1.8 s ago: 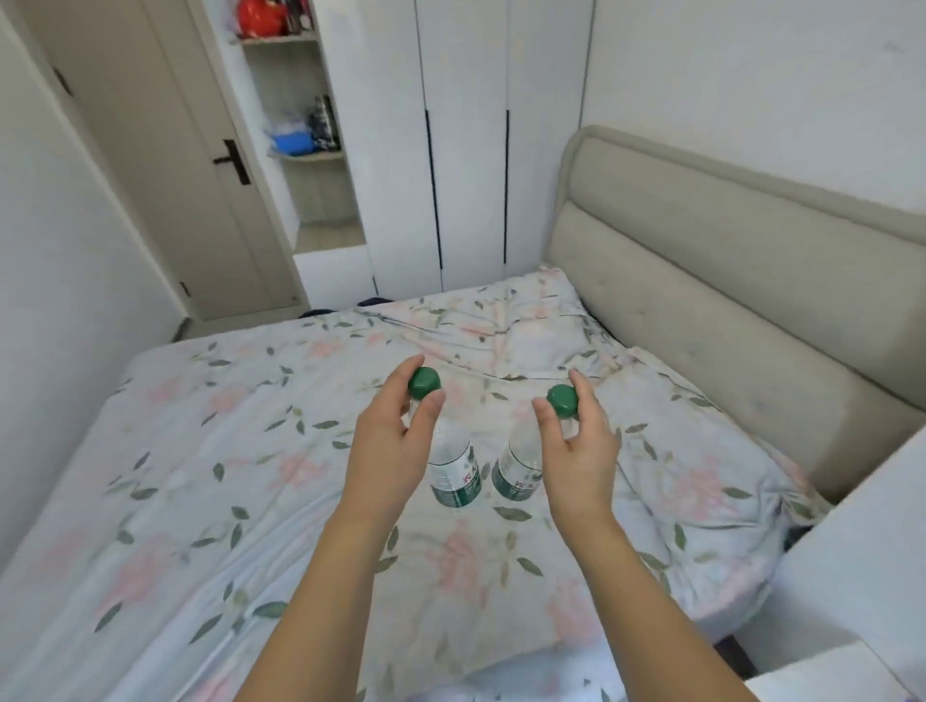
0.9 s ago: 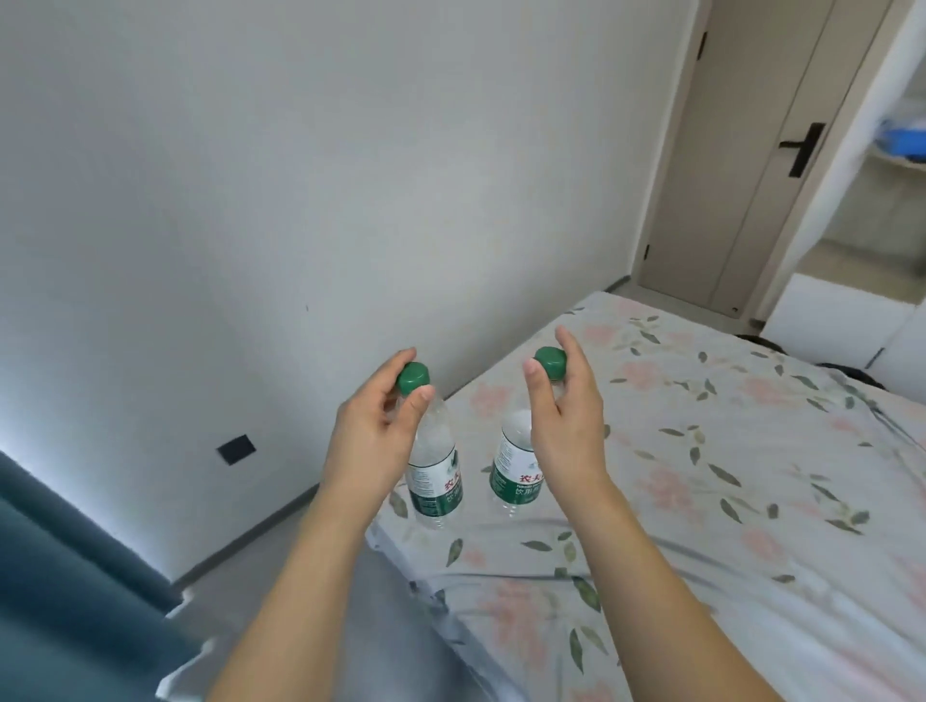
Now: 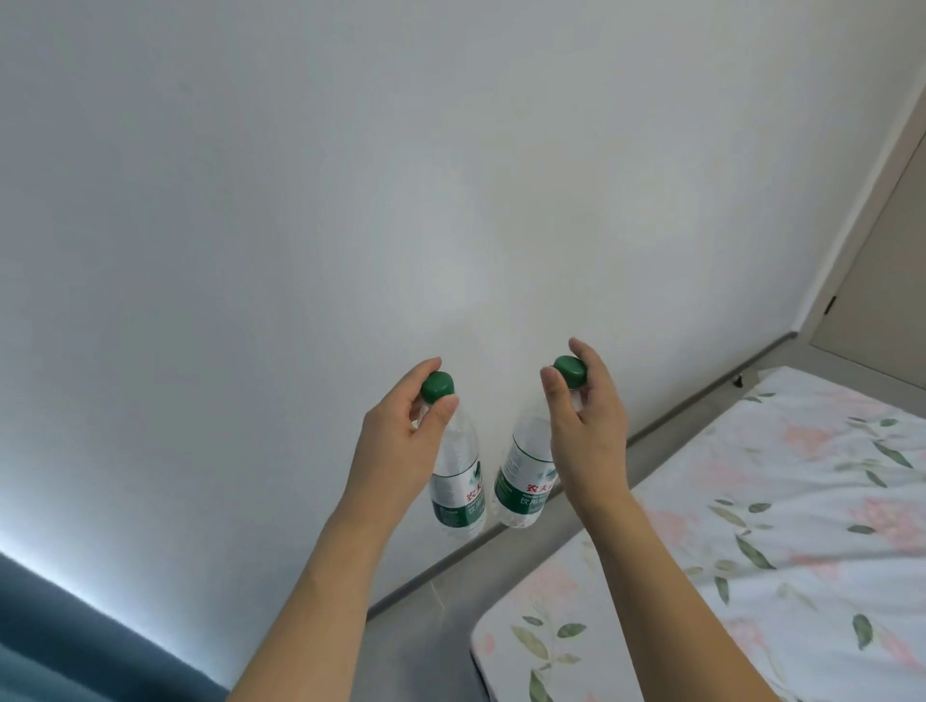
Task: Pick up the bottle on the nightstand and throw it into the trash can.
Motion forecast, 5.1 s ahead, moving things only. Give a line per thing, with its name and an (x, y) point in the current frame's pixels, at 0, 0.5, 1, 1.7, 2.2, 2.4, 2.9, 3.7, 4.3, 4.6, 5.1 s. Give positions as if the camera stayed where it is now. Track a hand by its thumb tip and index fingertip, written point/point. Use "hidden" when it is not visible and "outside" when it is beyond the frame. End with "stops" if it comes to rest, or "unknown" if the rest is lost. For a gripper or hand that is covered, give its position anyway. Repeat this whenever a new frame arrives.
clear water bottle with green cap: (454, 466) (463, 353) (484, 289) (647, 231) (801, 198) (865, 180) outside outside outside outside outside
clear water bottle with green cap: (532, 454) (523, 364) (529, 312) (704, 248) (856, 212) (905, 202) outside outside outside outside outside
left hand: (451, 397)/(442, 358) (461, 296)/(462, 270) (489, 241)/(497, 225) (671, 198)/(682, 185) (837, 176)/(851, 166) (907, 160)/(922, 150) outside outside outside outside outside
right hand: (546, 368)/(566, 339) (534, 288)/(553, 271) (535, 250)/(557, 238) (727, 198)/(752, 188) (893, 165)/(920, 158) outside outside outside outside outside outside

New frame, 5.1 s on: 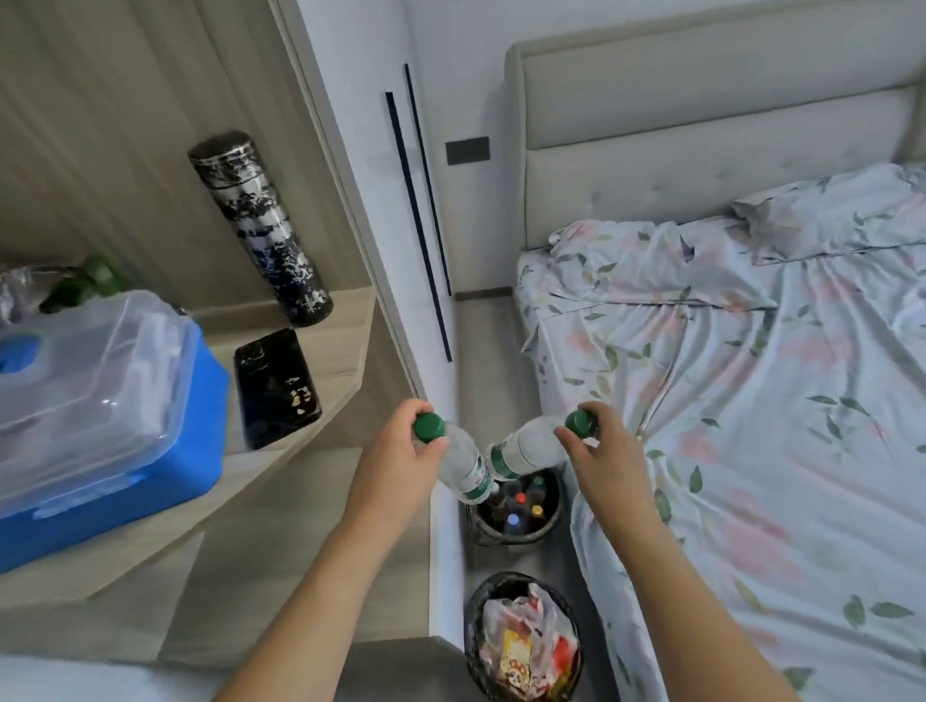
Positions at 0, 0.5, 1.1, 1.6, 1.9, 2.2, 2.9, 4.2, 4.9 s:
clear water bottle with green cap: (459, 460) (501, 447) (509, 479) (505, 487) (503, 491) (504, 497) (512, 471) hidden hidden
clear water bottle with green cap: (532, 446) (550, 441) (548, 471) (542, 479) (537, 487) (537, 493) (546, 458) hidden hidden
left hand: (444, 439)/(440, 415) (488, 450)/(486, 439) (504, 481)/(502, 473) (502, 491)/(502, 483) (499, 495)/(497, 484) (499, 501)/(498, 491) (516, 415)/(503, 403) outside unknown
right hand: (559, 429)/(575, 412) (562, 436)/(574, 433) (550, 468)/(560, 464) (541, 475)/(545, 466) (538, 481)/(541, 474) (540, 492)/(540, 481) (563, 428)/(565, 400) outside unknown

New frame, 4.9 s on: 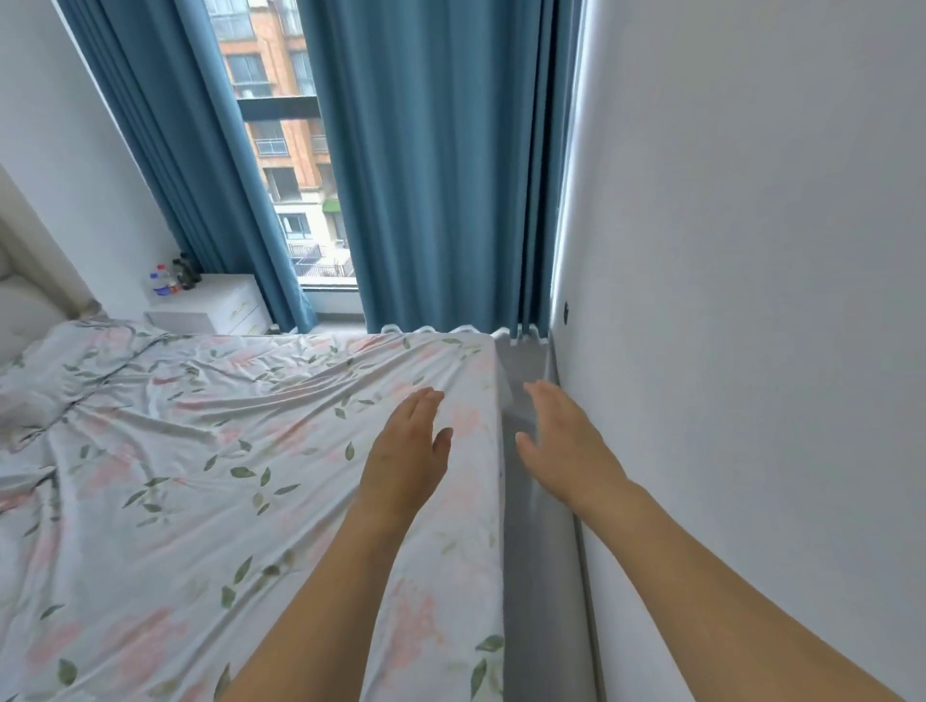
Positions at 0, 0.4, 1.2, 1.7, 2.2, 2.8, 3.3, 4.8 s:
left hand: (446, 426)/(438, 390) (518, 343)/(514, 314) (507, 209)/(504, 197) (501, 180)/(497, 172) (483, 171)/(478, 165) (426, 160)/(420, 156) (345, 171)/(335, 169) (169, 191)/(162, 193)
right hand: (524, 430)/(529, 381) (594, 360)/(595, 326) (542, 209)/(544, 195) (537, 180)/(537, 170) (509, 166)/(509, 158) (447, 158)/(442, 151) (362, 165)/(351, 159) (191, 189)/(187, 191)

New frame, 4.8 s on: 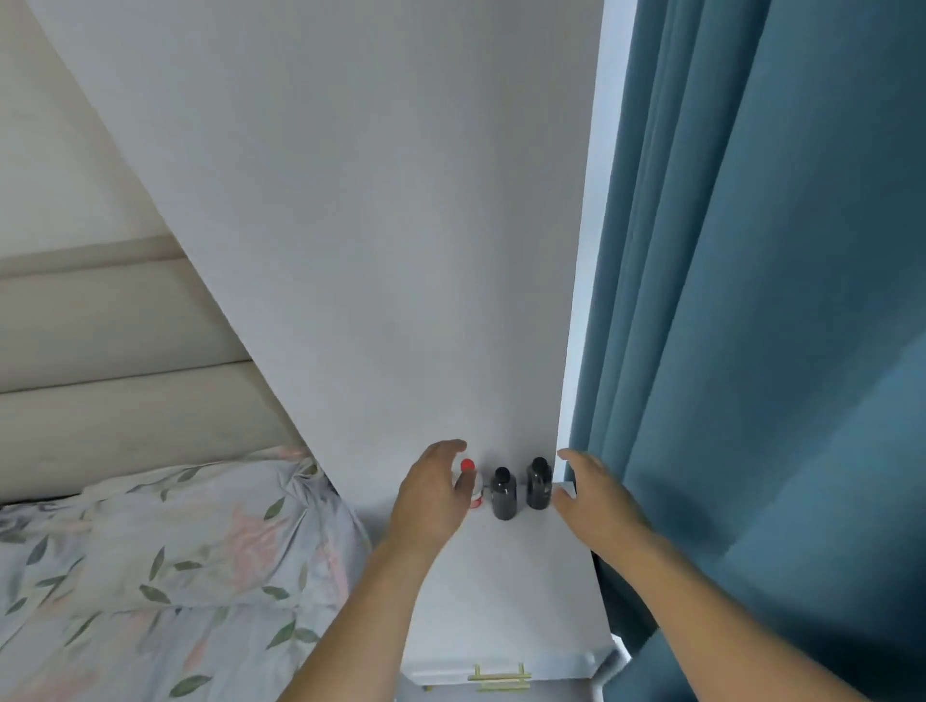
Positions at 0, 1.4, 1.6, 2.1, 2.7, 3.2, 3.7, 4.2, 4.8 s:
dark translucent bottle with black cap: (503, 494) (383, 556) (258, 623) hidden hidden hidden hidden hidden hidden
dark translucent bottle with black cap: (538, 483) (418, 506) (300, 558) outside hidden hidden hidden hidden hidden
left hand: (468, 463)/(464, 440) (353, 528)/(341, 510) (214, 620)/(189, 599) unknown
right hand: (561, 485)/(561, 466) (405, 496)/(415, 475) (275, 558)/(284, 528) unknown

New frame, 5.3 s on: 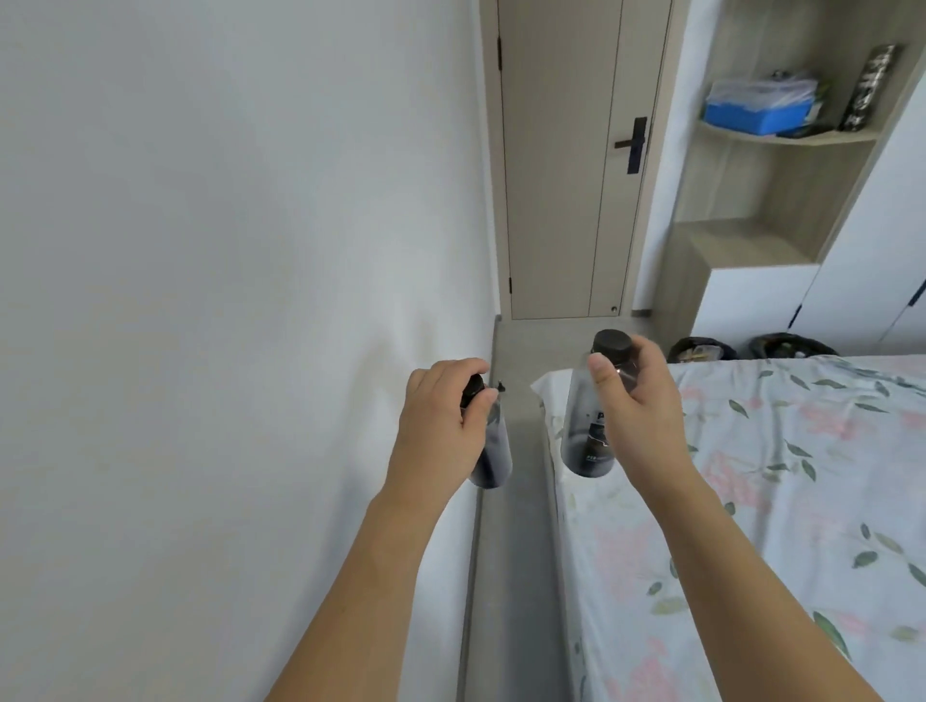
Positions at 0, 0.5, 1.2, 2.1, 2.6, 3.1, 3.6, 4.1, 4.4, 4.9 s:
dark translucent bottle with black cap: (489, 439) (566, 256) (601, 176) (600, 139) (618, 131) (656, 123) (728, 150) (813, 245) (813, 316) (813, 335)
dark translucent bottle with black cap: (595, 408) (644, 264) (658, 194) (640, 147) (651, 130) (676, 127) (757, 149) (833, 247) (824, 318) (803, 335)
left hand: (486, 387)/(489, 364) (579, 223)/(575, 212) (616, 156)/(614, 148) (614, 128)/(616, 122) (631, 121)/(634, 116) (667, 117)/(672, 111) (741, 140)/(747, 137) (813, 238)/(813, 238) (808, 312)/(809, 311) (805, 324)/(806, 328)
right hand: (594, 355)/(600, 338) (644, 229)/(657, 218) (663, 168)/(675, 165) (646, 132)/(653, 128) (662, 124)/(667, 118) (687, 122)/(694, 123) (774, 148)/(779, 151) (835, 248)/(837, 254) (829, 319)/(831, 327) (828, 334)/(840, 344)

